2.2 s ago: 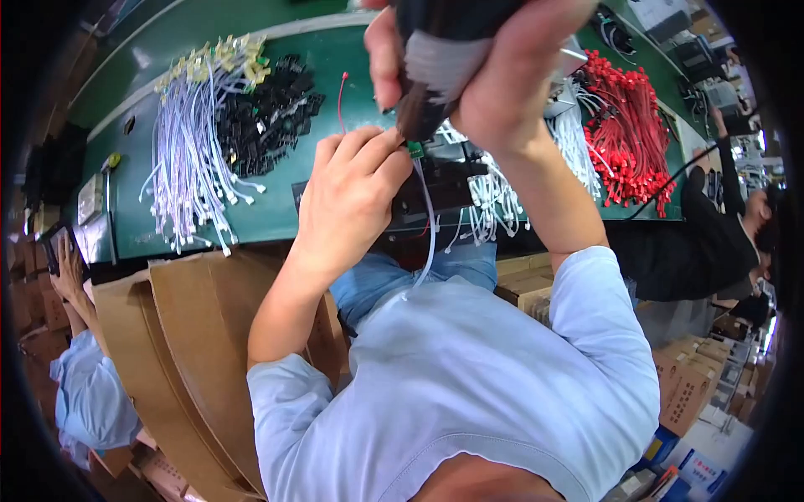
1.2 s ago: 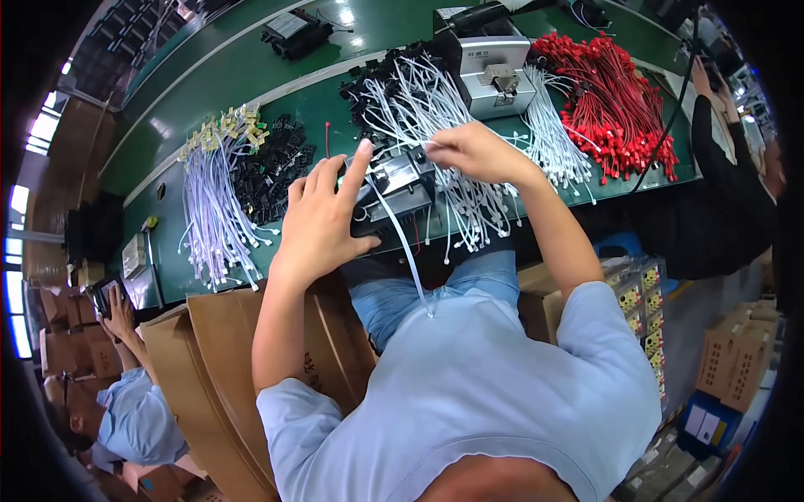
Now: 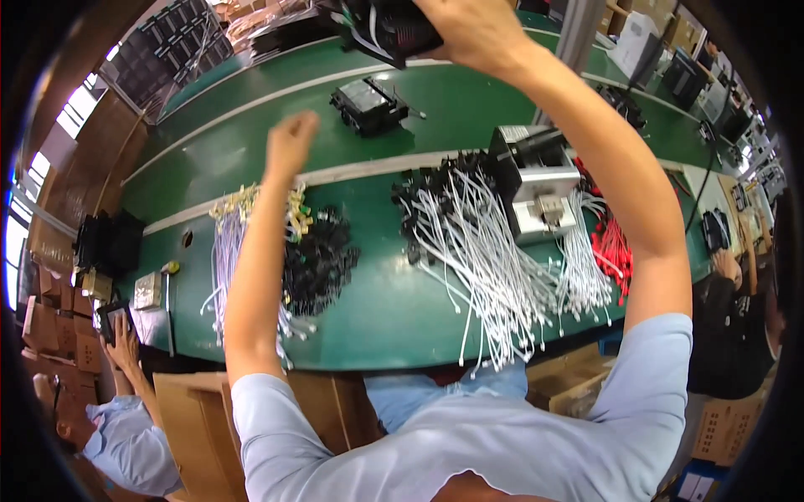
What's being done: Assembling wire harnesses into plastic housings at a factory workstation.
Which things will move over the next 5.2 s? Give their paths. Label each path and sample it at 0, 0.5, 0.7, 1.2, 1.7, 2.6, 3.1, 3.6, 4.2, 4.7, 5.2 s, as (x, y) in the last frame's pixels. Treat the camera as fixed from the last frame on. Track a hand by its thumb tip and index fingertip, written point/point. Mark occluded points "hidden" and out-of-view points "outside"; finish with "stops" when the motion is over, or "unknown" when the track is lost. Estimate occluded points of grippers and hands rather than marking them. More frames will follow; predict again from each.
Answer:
black plastic housing: (383, 25) (434, 72) (456, 83) (487, 123) stops
black plastic housing: (369, 105) (382, 106) (393, 104) (317, 110) (419, 360) (420, 340) (428, 333) (433, 325) (417, 331) (419, 340) (424, 342)
white wire with black switch: hidden hidden hidden hidden hidden hidden hidden hidden (446, 267) (426, 295) (439, 295)
left hand: (314, 119)/(307, 113) (372, 98)/(357, 113) (382, 97)/(375, 109) (269, 121)/(265, 105) (367, 386)/(335, 281) (384, 360)/(402, 296) (396, 366)/(414, 302) (404, 352)/(424, 292) (395, 357)/(407, 310) (399, 366)/(412, 323) (407, 362)/(415, 303)
right hand: (429, 43)/outside (461, 93)/(446, 67) (483, 96)/(473, 72) (487, 140)/(483, 135) (486, 186)/(486, 177) (532, 163)/(531, 132) (493, 303)/(503, 293) (510, 186)/(512, 176) (448, 267)/(424, 242) (430, 310)/(422, 284) (441, 306)/(430, 283)

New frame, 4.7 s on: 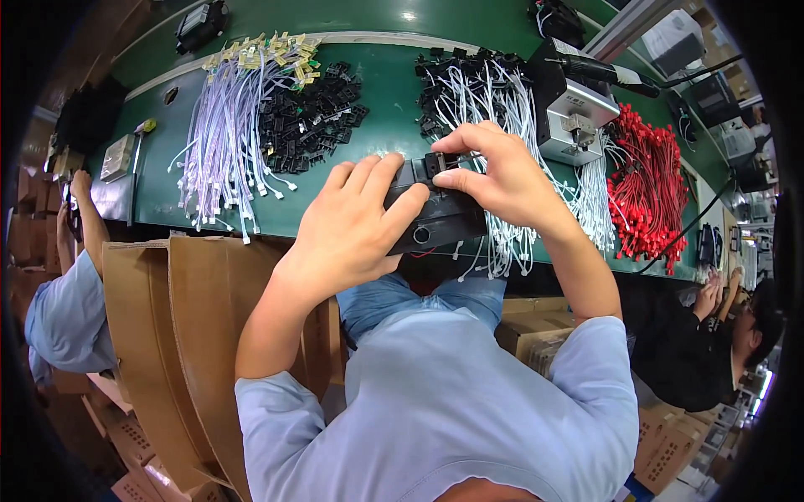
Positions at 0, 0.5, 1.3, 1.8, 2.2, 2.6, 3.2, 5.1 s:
black electric screwdriver: (603, 73) (603, 73) (603, 73) (603, 73) (603, 73) (603, 73) (603, 73) (636, 117)
black plastic housing: (425, 211) (430, 216) (402, 213) (397, 200) (399, 196) (400, 192) (417, 205) (446, 194)
white wire with black switch: (442, 162) (454, 166) (464, 168) (450, 153) (443, 156) (443, 150) (454, 155) (472, 152)
lilac ribbon cable with green circuit board: hidden hidden hidden (140, 98) (187, 300) (318, 304) (407, 243) (403, 250)
left hand: (388, 245)/(421, 187) (398, 241)/(431, 163) (261, 56)/(254, 56) (93, 64)/(99, 52) unknown
right hand: (443, 180)/(440, 148) (454, 180)/(448, 149) (442, 187)/(441, 157) (441, 168)/(438, 141) (435, 163)/(431, 136) (440, 159)/(432, 133) (445, 164)/(434, 139) (707, 130)/(669, 83)

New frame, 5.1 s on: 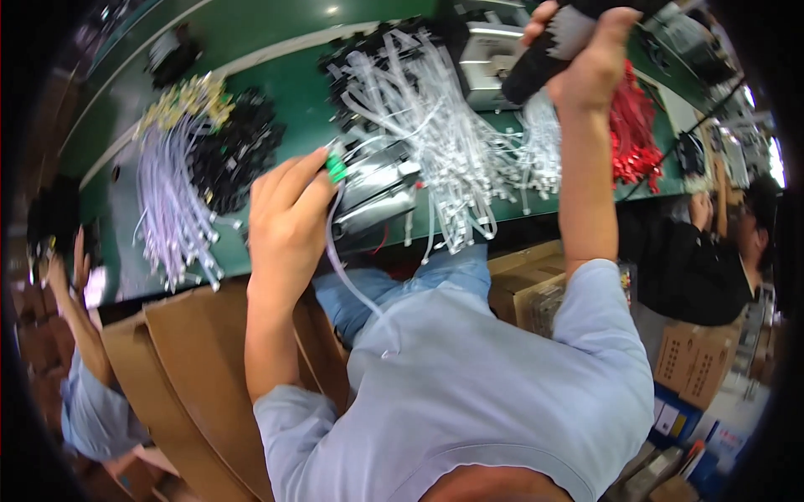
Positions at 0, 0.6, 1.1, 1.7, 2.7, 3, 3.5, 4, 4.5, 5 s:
black electric screwdriver: (559, 40) (269, 89) (225, 109) (233, 111) (525, 5) stops
black plastic housing: (367, 191) (347, 208) (349, 205) (354, 202) (357, 194) (352, 189) outside outside outside outside
lilac ribbon cable with green circuit board: (337, 261) (346, 270) (350, 264) (357, 265) (345, 268) (343, 267) (53, 163) hidden hidden hidden
left hand: (326, 188)/(326, 181) (332, 197)/(334, 183) (335, 199)/(337, 186) (337, 195)/(339, 179) (311, 240)/(301, 115) (329, 231)/(319, 117) unknown

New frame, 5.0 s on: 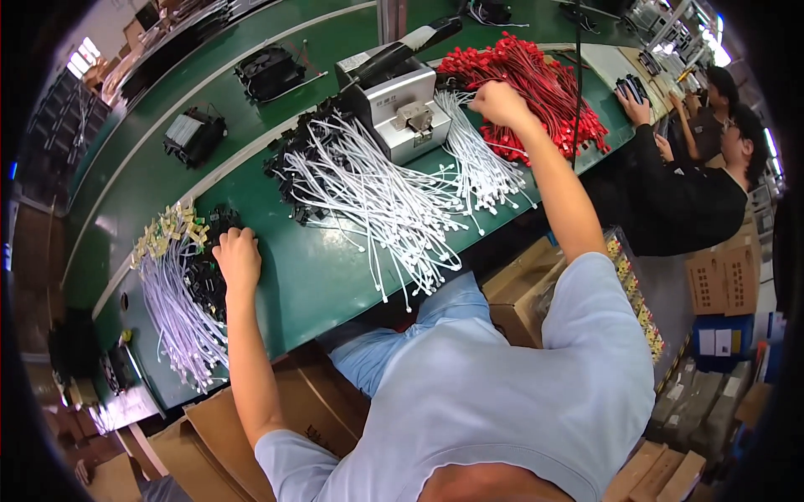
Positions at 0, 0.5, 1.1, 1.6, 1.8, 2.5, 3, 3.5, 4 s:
small black plastic clip: hidden hidden (319, 245) (330, 260) (324, 272) (335, 275) (305, 340) (306, 299) (335, 284)
white wire with black switch: hidden hidden hidden hidden (503, 77) (381, 246) (336, 320) (320, 297) (286, 314)
left hand: (253, 243)/(248, 238) (260, 247)/(256, 237) (319, 249)/(313, 237) (333, 267)/(323, 251) (329, 277)/(317, 260) (347, 287)/(295, 261) (315, 344)/(260, 343) (311, 305)/(301, 299) (341, 293)/(302, 256)
right hand: (469, 103)/(477, 101) (486, 70)/(483, 71) (518, 50)/(516, 48) (487, 89)/(485, 87) (524, 48)/(524, 49) (363, 279)/(358, 280) (343, 271)/(327, 262) (352, 283)/(340, 280) (369, 294)/(346, 281)

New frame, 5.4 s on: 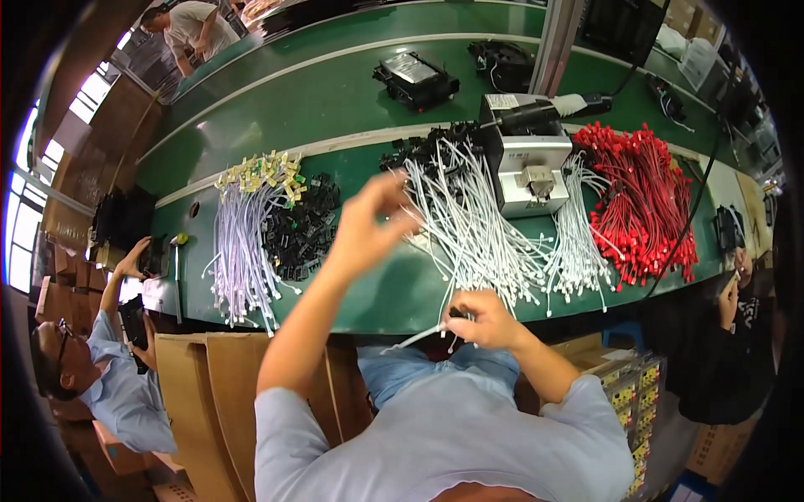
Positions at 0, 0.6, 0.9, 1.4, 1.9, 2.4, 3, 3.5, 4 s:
black plastic housing: (416, 80) (425, 78) (417, 78) (317, 189) (338, 310) (347, 309) (332, 319) (327, 316) (323, 306)
small black plastic clip: (457, 314) (498, 318) (515, 315) hidden hidden hidden (363, 262) (373, 261) (373, 257)
white wire with black switch: (421, 335) (460, 340) (458, 348) (449, 366) (441, 382) (418, 334) (382, 258) hidden hidden
left hand: (411, 218)/(402, 177) (407, 64)/(405, 80) (398, 68)/(388, 76) (245, 194)/(276, 157) (328, 304)/(306, 209) (348, 318)/(344, 259) (353, 331)/(346, 278) (361, 338)/(352, 268) (243, 192)/(249, 183)
right hand: (445, 327)/(447, 320) (493, 338)/(475, 317) (514, 325)/(496, 311) (489, 225)/(468, 222) (411, 346)/(403, 353) (535, 206)/(520, 144) (375, 269)/(353, 246) (381, 274)/(367, 251) (376, 271)/(367, 247)

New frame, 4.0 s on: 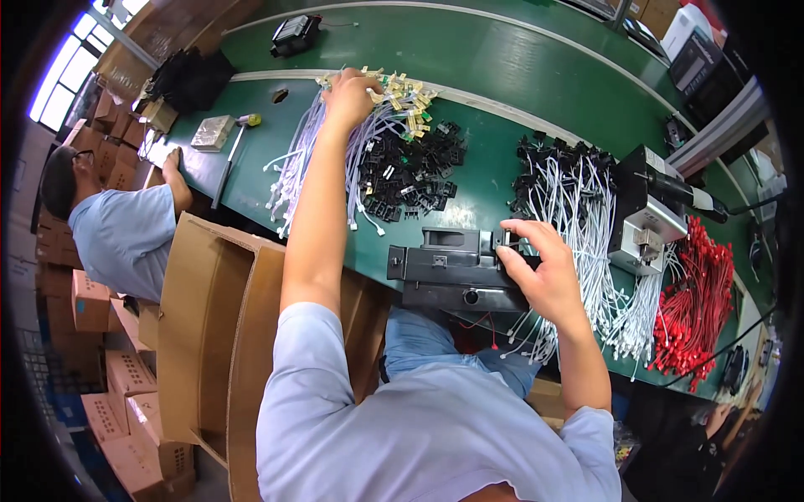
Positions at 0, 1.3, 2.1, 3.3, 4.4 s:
black electric screwdriver: (678, 195) (678, 195) (678, 195) (678, 195) (717, 238)
black plastic housing: (460, 271) (462, 268) (458, 274) (482, 291) (543, 298)
lilac ribbon cable with green circuit board: hidden (230, 117) (233, 208) (486, 331) (477, 323)
left hand: (365, 95)/(376, 90) (128, 87)/(114, 83) (131, 180)/(117, 172) (476, 262)/(483, 255) (465, 252)/(475, 245)
right hand: (505, 254)/(508, 225) (503, 239)/(504, 214) (502, 240)/(500, 215) (505, 251)/(501, 222) (752, 246)/(735, 204)

